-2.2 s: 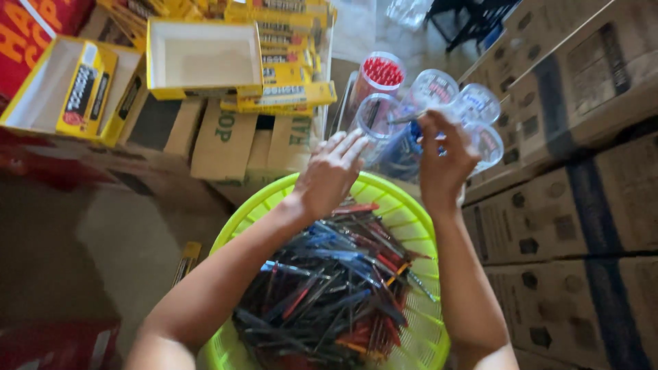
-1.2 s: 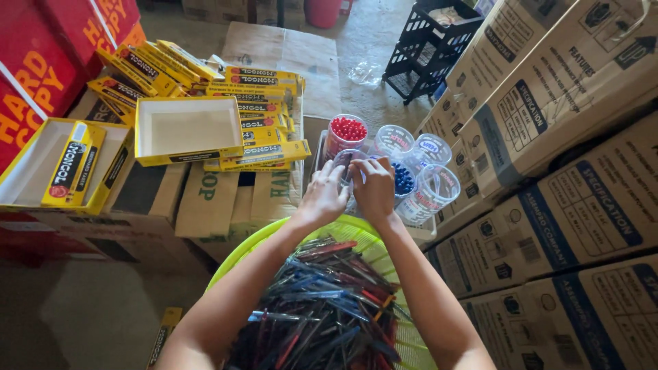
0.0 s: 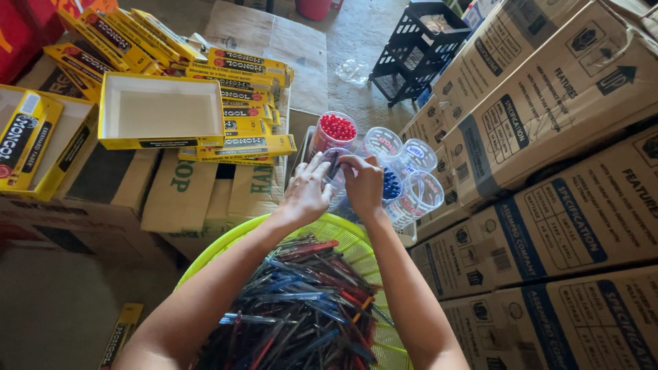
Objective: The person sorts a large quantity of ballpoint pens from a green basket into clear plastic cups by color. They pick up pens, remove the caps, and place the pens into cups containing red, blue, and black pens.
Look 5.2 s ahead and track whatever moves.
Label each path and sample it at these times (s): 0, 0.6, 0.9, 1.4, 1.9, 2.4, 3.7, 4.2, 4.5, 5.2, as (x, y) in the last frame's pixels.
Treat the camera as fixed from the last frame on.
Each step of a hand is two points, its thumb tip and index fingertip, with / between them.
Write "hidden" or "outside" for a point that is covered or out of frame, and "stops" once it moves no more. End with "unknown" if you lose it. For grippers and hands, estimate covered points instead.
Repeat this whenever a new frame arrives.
left hand: (330, 190)/(325, 160) (330, 189)/(327, 162) (331, 189)/(328, 162) (330, 181)/(325, 155) (340, 192)/(340, 186) (315, 269)/(315, 273) (294, 276)/(302, 269) (228, 265)/(221, 238) (213, 273)/(205, 244) (289, 230)/(294, 225)
right hand: (342, 165)/(341, 159) (347, 163)/(345, 158) (348, 163)/(346, 156) (345, 166)/(344, 158) (347, 185)/(345, 179) (337, 272)/(338, 272) outside (281, 356)/(269, 337) (273, 362)/(261, 342) (281, 269)/(280, 264)

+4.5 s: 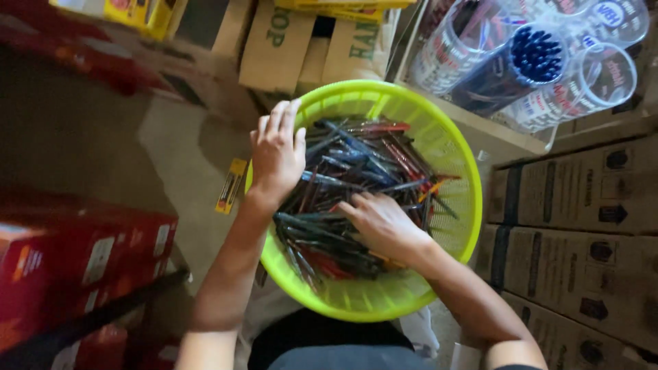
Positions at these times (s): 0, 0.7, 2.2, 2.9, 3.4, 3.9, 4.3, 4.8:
left hand: (301, 132)/(294, 98) (396, 92)/(403, 86) (454, 52)/outside (401, 92)/(415, 51) (402, 86)/(415, 50) (404, 76)/(407, 66) (379, 117)/(379, 118) (370, 107)/(368, 107)
right hand: (355, 230)/(345, 211) (379, 139)/(377, 134) outside (507, 2)/outside outside (438, 59)/(441, 57) (402, 134)/(408, 131) (381, 172)/(381, 167)

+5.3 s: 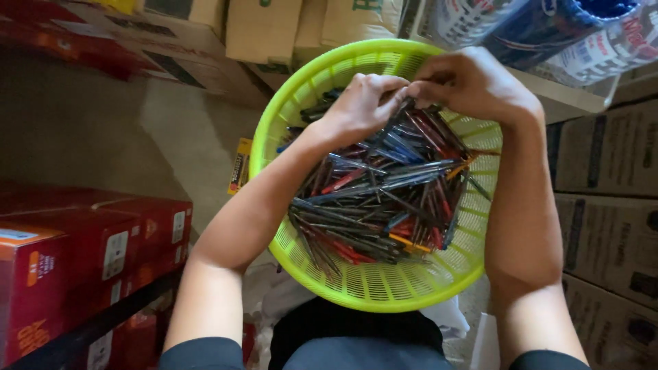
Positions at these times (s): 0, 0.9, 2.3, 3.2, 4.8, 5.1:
black ballpoint pen: (395, 116) (396, 92) outside hidden hidden hidden
left hand: (410, 91)/(409, 82) (402, 75)/(407, 70) (422, 54)/(429, 36) (410, 62)/(424, 47) unknown
right hand: (413, 95)/(416, 89) (414, 65)/(413, 60) outside outside (360, 121)/(348, 114) (339, 153)/(323, 142)

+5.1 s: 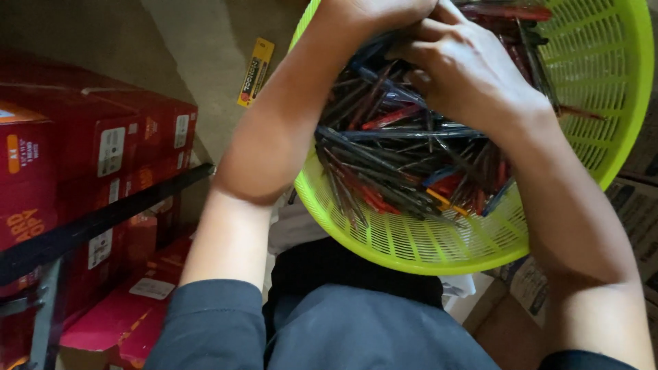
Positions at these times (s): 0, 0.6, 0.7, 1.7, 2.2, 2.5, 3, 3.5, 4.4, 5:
black ballpoint pen: hidden hidden hidden (499, 2) (519, 6) (511, 8) outside outside outside hidden
right hand: (413, 74)/(398, 54) (452, 60)/(450, 41) (472, 49)/(472, 30) (556, 9)/(559, 7) (574, 36)/(529, 23) (561, 36)/(526, 33) outside outside outside outside

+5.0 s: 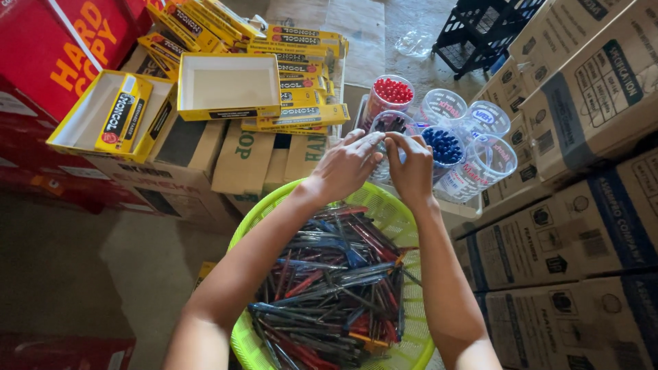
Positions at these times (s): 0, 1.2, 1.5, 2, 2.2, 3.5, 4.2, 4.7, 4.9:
black ballpoint pen: hidden hidden hidden (344, 220) (348, 216) (352, 213) (360, 189) (400, 150) (388, 144)
left hand: (378, 156)/(380, 132) (324, 230)/(315, 228) (324, 244)/(324, 233) (306, 228)/(319, 217) (312, 223)/(320, 218) (335, 235)/(343, 229) (324, 231)/(334, 223) (340, 202)/(349, 183) (363, 181)/(374, 150)
right hand: (387, 142)/(386, 135) (354, 247)/(351, 250) (366, 237)/(357, 234) (371, 231)/(365, 219) (363, 225)/(367, 214) (370, 189)/(364, 191) (368, 180)/(382, 170) (413, 148)/(415, 137) (402, 149)/(400, 131)

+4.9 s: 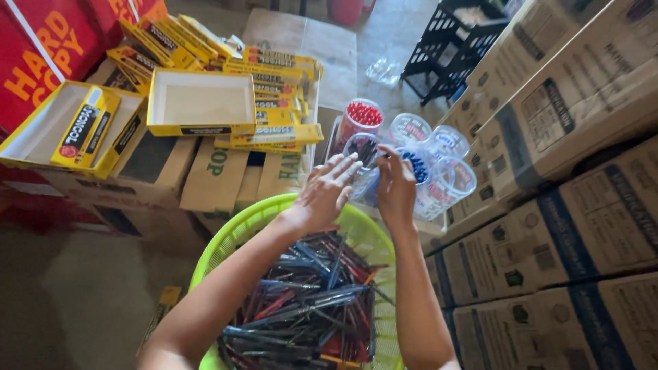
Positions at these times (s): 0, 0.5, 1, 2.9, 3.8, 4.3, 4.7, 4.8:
right hand: (383, 162)/(382, 146) (369, 165)/(375, 161) (367, 166)/(368, 164) (373, 172)/(373, 167) (377, 177)/(373, 171) (353, 185)/(350, 179) (340, 211)/(335, 205) (339, 220)/(334, 215)

